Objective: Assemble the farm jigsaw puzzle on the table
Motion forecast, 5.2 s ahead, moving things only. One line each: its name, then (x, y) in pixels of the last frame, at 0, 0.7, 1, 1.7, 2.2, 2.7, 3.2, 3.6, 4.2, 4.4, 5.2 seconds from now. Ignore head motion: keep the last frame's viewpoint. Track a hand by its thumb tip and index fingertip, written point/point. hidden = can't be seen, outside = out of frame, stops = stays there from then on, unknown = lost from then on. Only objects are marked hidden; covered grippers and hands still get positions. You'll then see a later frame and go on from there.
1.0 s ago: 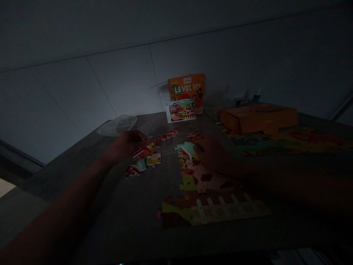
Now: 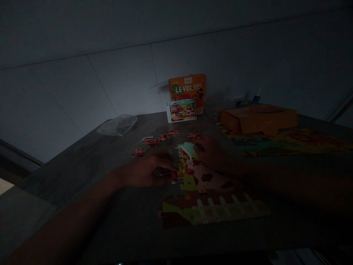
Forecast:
red barn door puzzle piece: (169, 174) (169, 169) (168, 168) (167, 159) stops
sky puzzle piece with roof edge: (188, 150) (188, 150) (188, 149) (188, 150) (188, 149) (188, 150) (188, 152) (187, 147) (184, 148) (184, 148) (183, 159)
red and teal puzzle piece: (135, 170) (135, 170) (135, 170) (135, 170) (135, 170) (135, 170) (135, 170) (135, 170) (133, 171) (133, 167) (134, 153)
left hand: (170, 180)/(180, 178) (168, 177)/(178, 165) (171, 177)/(170, 165) (171, 164)/(171, 158) (151, 158)/(162, 147) (165, 165)/(178, 164) (148, 146)/(155, 144) (134, 147)/(131, 149) (144, 168)/(135, 163) (143, 159)/(135, 156) (179, 159)/(174, 159)
right hand: (196, 146)/(192, 146) (196, 147)/(193, 148) (196, 147)/(192, 147) (196, 147)/(192, 146) (196, 147)/(193, 148) (196, 147)/(193, 147) (190, 152)/(189, 150) (193, 146)/(190, 144) (195, 155)/(188, 151) (195, 154)/(188, 149) (185, 162)/(190, 165)

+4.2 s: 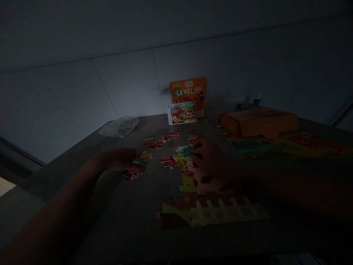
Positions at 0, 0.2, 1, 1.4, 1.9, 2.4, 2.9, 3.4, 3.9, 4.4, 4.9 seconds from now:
sky puzzle piece with roof edge: (185, 150) (185, 150) (184, 161) (162, 147) (159, 147) stops
red and teal puzzle piece: (134, 172) (135, 168) (135, 153) stops
striped barn roof puzzle piece: (152, 144) (152, 144) (152, 144) (152, 144) (152, 144) (152, 144) (152, 144) (149, 143) (149, 145) (153, 136) (164, 144)
left hand: (145, 169)/(137, 164) (144, 160)/(136, 158) (180, 161)/(175, 161) (160, 145)/(156, 146) (154, 147)/(155, 146) (145, 146)/(141, 146) (138, 145)/(136, 147) (151, 145)/(152, 144) (150, 145)/(145, 140) (152, 138)/(149, 134) (168, 151)/(170, 145)
right hand: (195, 157)/(189, 153) (195, 156)/(189, 152) (185, 164)/(191, 167) (192, 156)/(185, 152) (203, 155)/(194, 150) (203, 158)/(193, 151) (203, 159)/(192, 153) (199, 160)/(189, 156) (196, 160)/(187, 160) (191, 158)/(182, 150) (195, 150)/(190, 149)

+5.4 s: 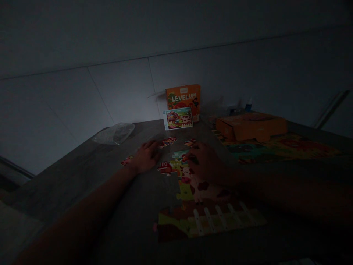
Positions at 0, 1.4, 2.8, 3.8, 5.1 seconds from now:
striped barn roof puzzle piece: hidden (180, 161) (167, 154) (160, 151) (158, 152)
left hand: (160, 153)/(161, 145) (179, 172)/(180, 158) (162, 159)/(172, 157) (155, 154)/(161, 151) (135, 147)/(132, 150)
right hand: (190, 160)/(188, 158) (186, 168)/(181, 155) (191, 160)/(186, 156) (200, 143)/(196, 139) (194, 151)/(193, 147)

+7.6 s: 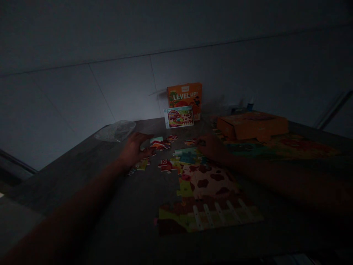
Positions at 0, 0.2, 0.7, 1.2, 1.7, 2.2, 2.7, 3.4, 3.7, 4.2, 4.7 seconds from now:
sky puzzle piece with roof edge: (146, 153) (146, 153) (146, 153) (146, 153) (146, 153) (146, 153) (146, 153) (146, 153) (153, 154) (156, 154) (166, 153)
striped barn roof puzzle piece: (157, 143) (157, 141) (168, 151) (168, 152) (168, 152) (159, 147) (164, 146) stops
left hand: (154, 149)/(154, 138) (153, 147)/(152, 135) (163, 159)/(170, 156) (160, 159)/(172, 158) (161, 159)/(174, 157) (156, 153)/(160, 143) (159, 157)/(161, 150) (138, 151)/(140, 147) (148, 160)/(152, 156) (143, 154)/(141, 144) (165, 159)/(169, 153)

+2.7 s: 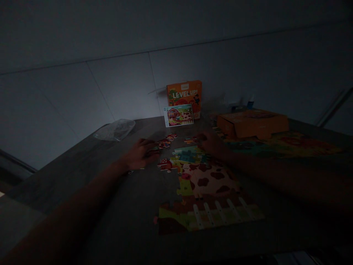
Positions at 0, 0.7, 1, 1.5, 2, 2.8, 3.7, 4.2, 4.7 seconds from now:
sky puzzle piece with roof edge: hidden (150, 152) (153, 153) (156, 152) (166, 151) (156, 152) (156, 152) (156, 152) hidden
red and teal puzzle piece: hidden hidden hidden hidden hidden hidden (143, 151) (143, 151) (157, 146)
left hand: (159, 156)/(161, 149) (137, 150)/(140, 146) (147, 158)/(152, 155) (142, 153)/(141, 142) (165, 157)/(169, 152) (155, 145)/(155, 143) (134, 167)/(134, 162) (145, 148)/(138, 150) (158, 144)/(153, 143)
right hand: (202, 144)/(196, 138) (201, 145)/(194, 141) (201, 146)/(195, 142) (201, 146)/(194, 141) (200, 146)/(194, 142) (199, 146)/(194, 142) (199, 145)/(194, 144) stops

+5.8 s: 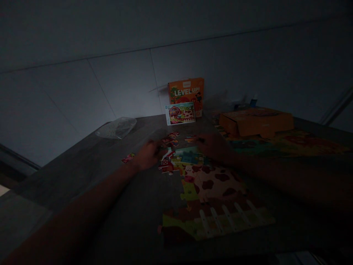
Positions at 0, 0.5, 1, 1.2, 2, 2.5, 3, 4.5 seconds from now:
red and teal puzzle piece: (167, 154) (161, 151) (156, 149) (156, 149) (156, 149) (163, 153) (167, 151) (167, 153)
left hand: (166, 150)/(167, 149) (169, 151)/(174, 146) (185, 172)/(187, 163) (183, 168)/(186, 160) (190, 181)/(195, 170) (157, 160)/(162, 154) (165, 158)/(169, 156) (163, 160)/(171, 161)
right hand: (197, 142)/(193, 143) (204, 145)/(199, 143) (206, 155)/(206, 152) (206, 156)/(201, 150) (198, 154)/(194, 148) (195, 157)/(189, 150) stops

